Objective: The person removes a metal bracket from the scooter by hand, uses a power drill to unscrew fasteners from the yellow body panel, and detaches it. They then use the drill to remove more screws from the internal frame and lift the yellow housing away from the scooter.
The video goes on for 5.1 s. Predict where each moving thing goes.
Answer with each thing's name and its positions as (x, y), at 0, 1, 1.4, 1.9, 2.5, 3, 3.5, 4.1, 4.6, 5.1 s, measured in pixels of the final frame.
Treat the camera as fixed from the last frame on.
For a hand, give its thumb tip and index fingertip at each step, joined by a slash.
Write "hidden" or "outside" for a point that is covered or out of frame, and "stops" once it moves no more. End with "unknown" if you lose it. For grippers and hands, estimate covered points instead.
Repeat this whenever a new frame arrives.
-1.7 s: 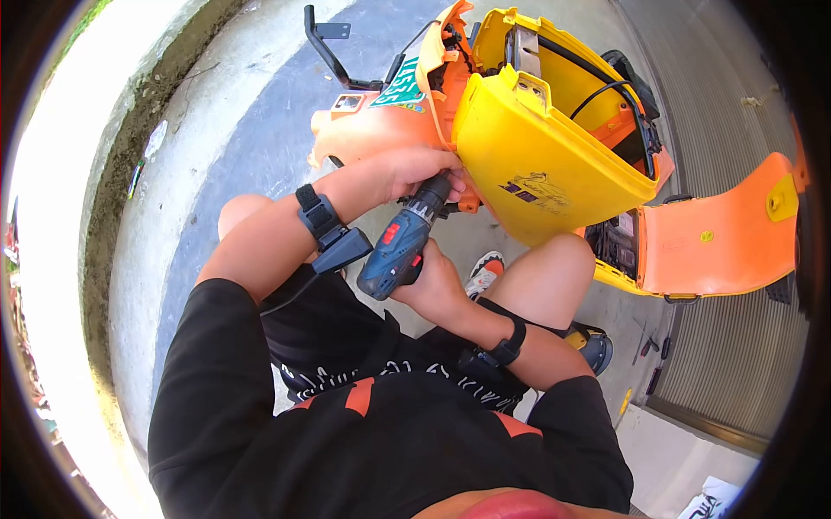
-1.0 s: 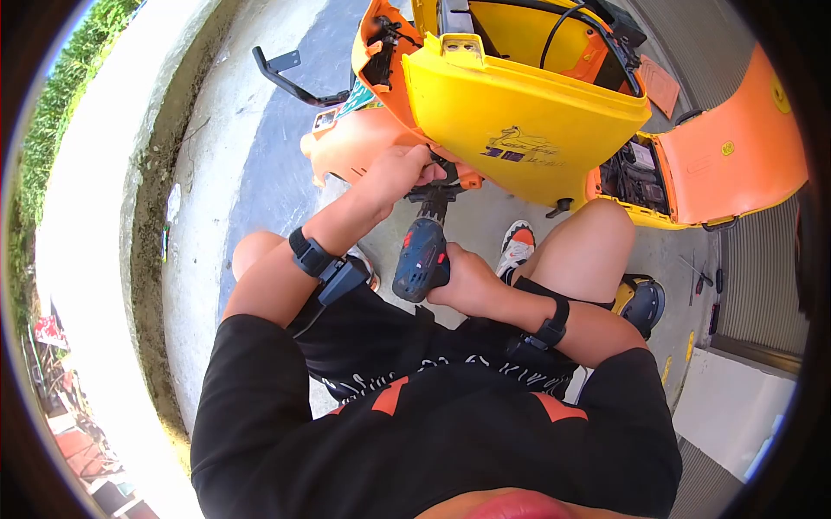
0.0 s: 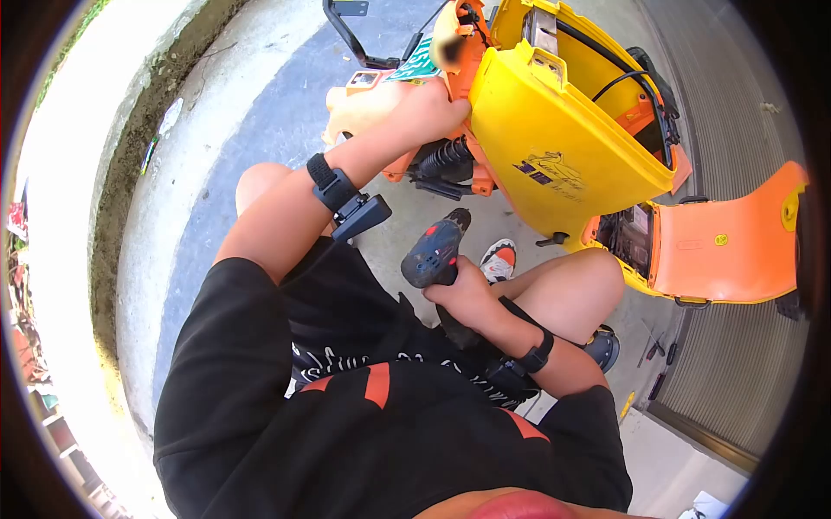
blue cordless power drill: (435, 252) (416, 242) (421, 240) (421, 242) (431, 251) (459, 273) (454, 264) (446, 283) (436, 272) (453, 239)
orange rear fender assembly with license plate: (413, 80) (423, 94) (426, 88) (416, 94) (406, 96) (406, 101) (397, 94) (398, 87) (412, 91) (412, 91)
left hand: (462, 103)/(439, 102) (412, 94)/(402, 104) (409, 96)/(403, 96) (439, 110)/(423, 124) (425, 129)/(418, 139) (472, 169)/(458, 153) (475, 150)/(463, 135) (475, 140)/(467, 153) (468, 157)/(463, 162) (368, 202)/(366, 200)
right hand: (426, 289)/(441, 269) (407, 270)/(411, 261) (409, 268)/(415, 259) (410, 269)/(416, 260) (422, 287)/(425, 276) (441, 295)/(440, 295) (438, 287)/(437, 288) (429, 308)/(426, 303) (419, 294)/(419, 295) (442, 243)/(443, 253)

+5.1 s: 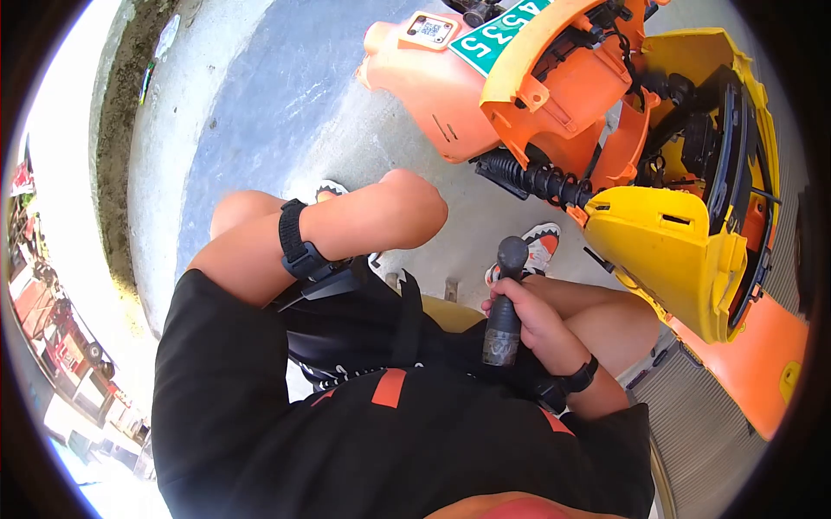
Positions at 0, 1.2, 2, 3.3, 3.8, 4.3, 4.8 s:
blue cordless power drill: (508, 279) outside hidden hidden hidden hidden hidden
left hand: (417, 224)/(415, 214) (151, 343)/(163, 344) (65, 189)/(74, 195) unknown

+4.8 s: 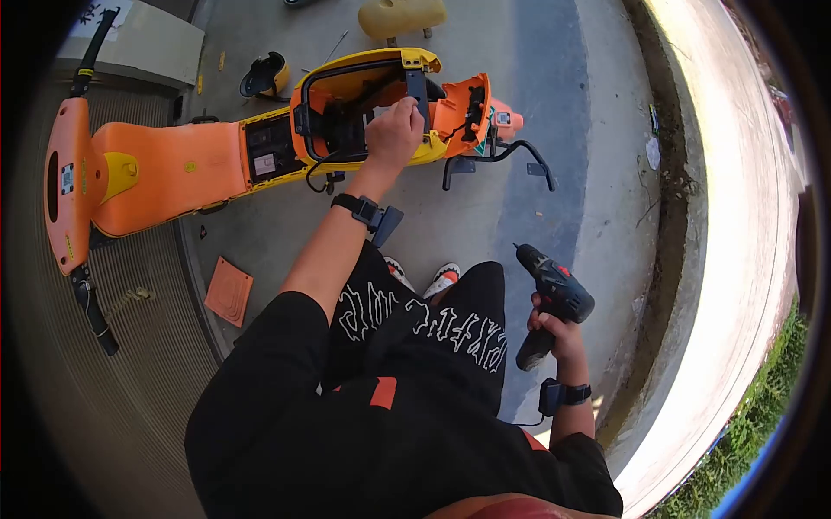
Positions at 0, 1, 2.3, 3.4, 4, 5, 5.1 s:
blue cordless power drill: (556, 288) (437, 218) (446, 205) (446, 208) stops
left hand: (414, 113)/(412, 108) (396, 140)/(389, 136) (379, 179)/(385, 176) (429, 162)/(435, 160) (434, 156)/(439, 158) stops
right hand: (542, 319)/(542, 289) (435, 233)/(445, 203) (434, 219)/(446, 196) (432, 221)/(435, 211) (430, 223)/(441, 200) stops

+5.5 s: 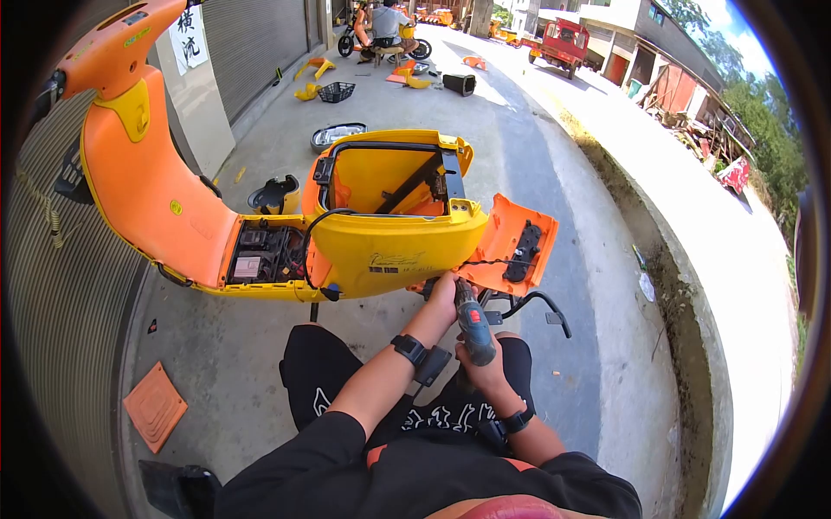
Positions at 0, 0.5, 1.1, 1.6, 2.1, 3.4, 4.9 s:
blue cordless power drill: (474, 326) (474, 339) (530, 358) (550, 383) (536, 398) hidden hidden
orange rear fender assembly with license plate: (512, 252) (512, 252) (512, 252) (512, 252) (512, 252) (458, 292) (461, 292)
left hand: (458, 275)/(463, 278) (444, 279)/(450, 284) (398, 248)/(397, 262) (396, 187)/(391, 196) (403, 192)/(391, 208) (402, 199)/(392, 212) (398, 198)/(388, 209)
right hand: (457, 349)/(472, 314) (463, 361)/(473, 324) (520, 371)/(534, 337) (538, 396)/(550, 385) (508, 423)/(527, 412) (410, 286)/(416, 278) (415, 284)/(415, 279)

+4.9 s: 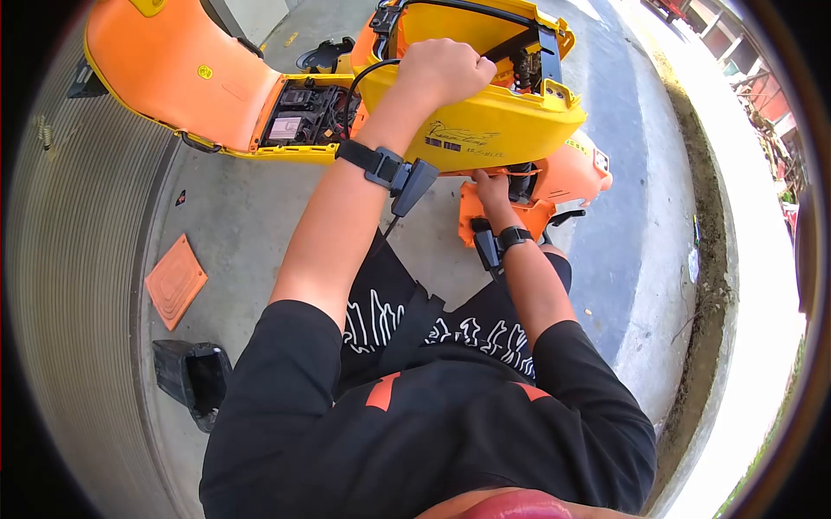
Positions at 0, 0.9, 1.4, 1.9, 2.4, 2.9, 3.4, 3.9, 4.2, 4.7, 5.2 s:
right hand: (475, 169)/(476, 164) (477, 169)/(476, 167) (475, 170)/(477, 171) (535, 176)/(528, 186) (529, 88)/(526, 75) (525, 87)/(522, 78) (530, 95)/(529, 85) (531, 90)/(530, 81) stops

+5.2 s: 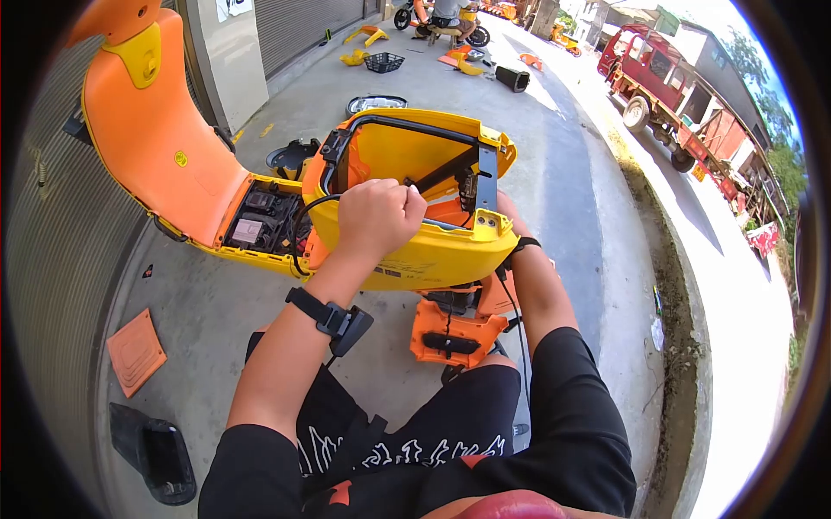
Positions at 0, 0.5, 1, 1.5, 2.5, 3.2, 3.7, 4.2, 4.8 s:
right hand: (478, 202)/(476, 193) (479, 206)/(479, 202) (481, 200)/(482, 197) (480, 199)/(480, 197) (482, 200)/(486, 202) (483, 203)/(488, 208) (474, 219)/(485, 189) (477, 217)/(483, 198) (474, 219)/(486, 192)

